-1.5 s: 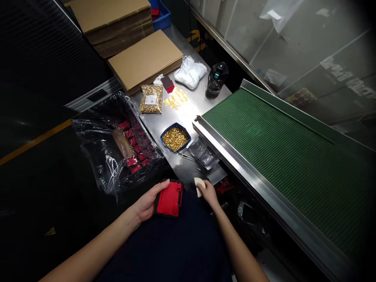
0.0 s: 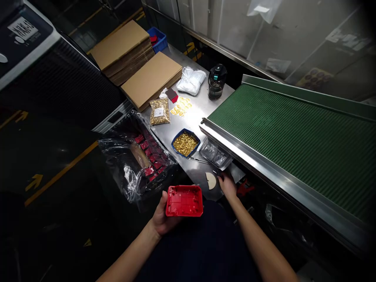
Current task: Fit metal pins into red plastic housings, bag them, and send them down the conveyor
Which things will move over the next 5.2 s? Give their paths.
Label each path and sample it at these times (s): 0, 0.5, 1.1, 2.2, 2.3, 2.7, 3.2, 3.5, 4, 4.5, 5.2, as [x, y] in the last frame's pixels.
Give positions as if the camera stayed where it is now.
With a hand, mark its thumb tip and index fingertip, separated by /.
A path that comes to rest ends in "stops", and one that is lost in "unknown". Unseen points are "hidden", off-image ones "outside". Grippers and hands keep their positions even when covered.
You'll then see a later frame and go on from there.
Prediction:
red plastic housing with black trim: [184, 201] [187, 194] [195, 201] [186, 225] [187, 225] [189, 227] [189, 228] [188, 229] [188, 232] [193, 222] [191, 221]
small metal clippers: [219, 173] [221, 214] [219, 195] [228, 229] [227, 235] [229, 232] [230, 234] [231, 233] [229, 245] [224, 218] [223, 199]
left hand: [164, 190]/[191, 190] [172, 205]/[189, 184] [193, 235]/[185, 175] [181, 256]/[183, 202] [183, 256]/[184, 202] [186, 259]/[186, 204] [181, 259]/[185, 203] [181, 260]/[186, 204] [181, 265]/[185, 206] [186, 263]/[182, 203] [181, 205]/[207, 196]
right hand: [219, 177]/[220, 175] [223, 214]/[230, 215] [223, 192]/[217, 199] [216, 224]/[217, 230] [213, 237]/[214, 239] [216, 229]/[215, 233] [214, 232]/[214, 235] [215, 231]/[214, 235] [213, 235]/[215, 242] [210, 217]/[210, 226] [224, 200]/[215, 191]

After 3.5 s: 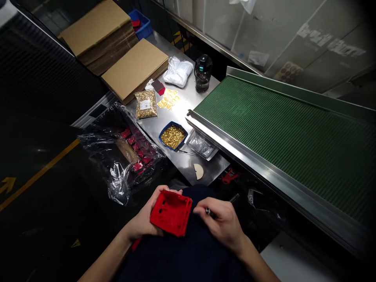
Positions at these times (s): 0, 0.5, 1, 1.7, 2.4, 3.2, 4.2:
red plastic housing with black trim: [171, 213] [171, 216] [175, 206] [172, 204] [176, 207] [178, 202] [177, 195]
small metal clippers: [209, 211] [206, 222] [204, 199] [203, 183] [183, 183] [195, 184] [176, 200]
left hand: [162, 240]/[170, 191] [162, 244]/[170, 194] [166, 240]/[165, 190] [162, 191]/[189, 182] [170, 192]/[188, 187] [169, 199]/[187, 177] [174, 225]/[182, 180]
right hand: [196, 212]/[195, 216] [193, 216]/[195, 222] [191, 200]/[192, 209] [204, 184]/[196, 177] [189, 191]/[182, 180] [198, 189]/[197, 184] [179, 206]/[174, 197]

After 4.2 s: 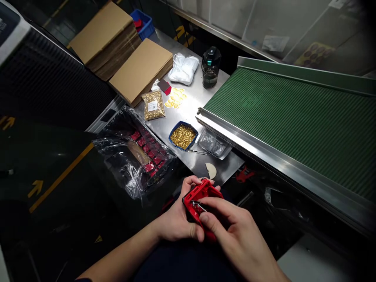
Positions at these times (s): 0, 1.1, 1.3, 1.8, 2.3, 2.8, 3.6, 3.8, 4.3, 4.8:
red plastic housing with black trim: [201, 204] [203, 201] [203, 200] [204, 200] [204, 202] [200, 206] [201, 225] [201, 229] [203, 226] [205, 223]
small metal clippers: [199, 207] [200, 202] [200, 202] [201, 201] [201, 200] [199, 204] [209, 197] [208, 196] [204, 190] [205, 188]
left hand: [204, 239]/[203, 186] [204, 236]/[204, 183] [205, 237]/[204, 183] [209, 234]/[204, 181] [207, 234]/[204, 183] [205, 243]/[205, 188] [188, 214]/[209, 191] [190, 209]/[216, 196] [195, 203]/[219, 193] [196, 197]/[219, 193]
right hand: [202, 214]/[196, 203] [206, 209]/[199, 201] [204, 208]/[198, 201] [206, 204]/[200, 202] [209, 210]/[200, 199] [208, 213]/[196, 204] [219, 210]/[208, 196] [220, 207]/[207, 195] [222, 202]/[206, 189] [224, 198]/[211, 187]

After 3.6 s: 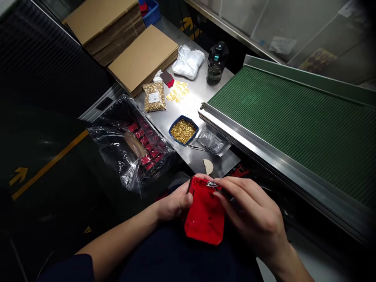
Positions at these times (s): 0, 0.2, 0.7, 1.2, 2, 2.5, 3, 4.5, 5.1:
red plastic housing with black trim: [204, 211] [205, 215] [207, 212] [208, 210] [213, 199] [212, 198] [211, 197] [212, 208] [211, 210]
small metal clippers: [213, 186] [212, 185] [207, 180] [209, 178] [217, 195] [211, 195] [209, 193] [206, 184] [212, 185]
left hand: [194, 200]/[212, 182] [196, 195]/[218, 186] [201, 190]/[221, 184] [201, 185]/[221, 183] [208, 219]/[219, 167] [212, 244]/[222, 170] [213, 245]/[221, 170] [205, 209]/[222, 175] [202, 207]/[223, 177]
right hand: [222, 199]/[213, 184] [224, 195]/[212, 183] [225, 191]/[210, 179] [227, 188]/[215, 176] [226, 207]/[218, 195] [218, 207]/[210, 193] [219, 204]/[210, 193] [221, 199]/[211, 181] [223, 199]/[216, 185]

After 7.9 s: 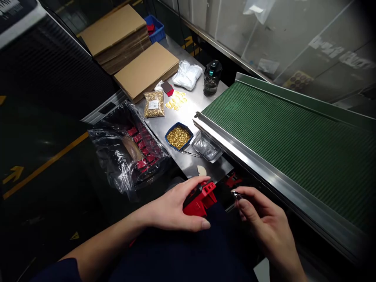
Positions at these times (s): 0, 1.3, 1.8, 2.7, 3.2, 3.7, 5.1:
red plastic housing with black trim: [200, 199] [188, 240] [187, 235] [188, 234] [186, 234] [185, 236] [186, 201]
small metal clippers: [237, 197] [232, 233] [225, 226] [249, 223] [225, 219] [222, 222] [222, 190]
left hand: [211, 230]/[212, 179] [190, 224]/[201, 213] [188, 219]/[201, 209] [193, 215]/[198, 209] [194, 214]/[199, 210] [193, 216]/[197, 212] [190, 196]/[189, 184]
right hand: [237, 203]/[234, 195] [235, 242]/[232, 230] [232, 237]/[226, 225] [248, 221]/[246, 217] [225, 229]/[225, 220] [223, 230]/[221, 222] [214, 190]/[208, 184]

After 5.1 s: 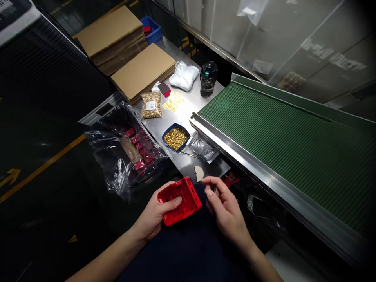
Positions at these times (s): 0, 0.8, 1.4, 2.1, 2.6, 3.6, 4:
red plastic housing with black trim: [180, 201] [177, 194] [179, 193] [188, 217] [190, 227] [169, 166] [174, 170]
small metal clippers: [215, 190] [211, 187] [214, 188] [225, 213] [238, 219] [192, 155] [192, 152]
left hand: [184, 197]/[184, 185] [182, 188]/[181, 180] [183, 186]/[182, 179] [194, 214]/[194, 200] [197, 229]/[196, 217] [170, 167]/[173, 164] [176, 163]/[178, 170]
right hand: [207, 191]/[202, 185] [195, 186]/[197, 180] [198, 186]/[201, 188] [207, 202]/[200, 186] [219, 204]/[216, 201] [190, 162]/[193, 156] [175, 171]/[176, 168]

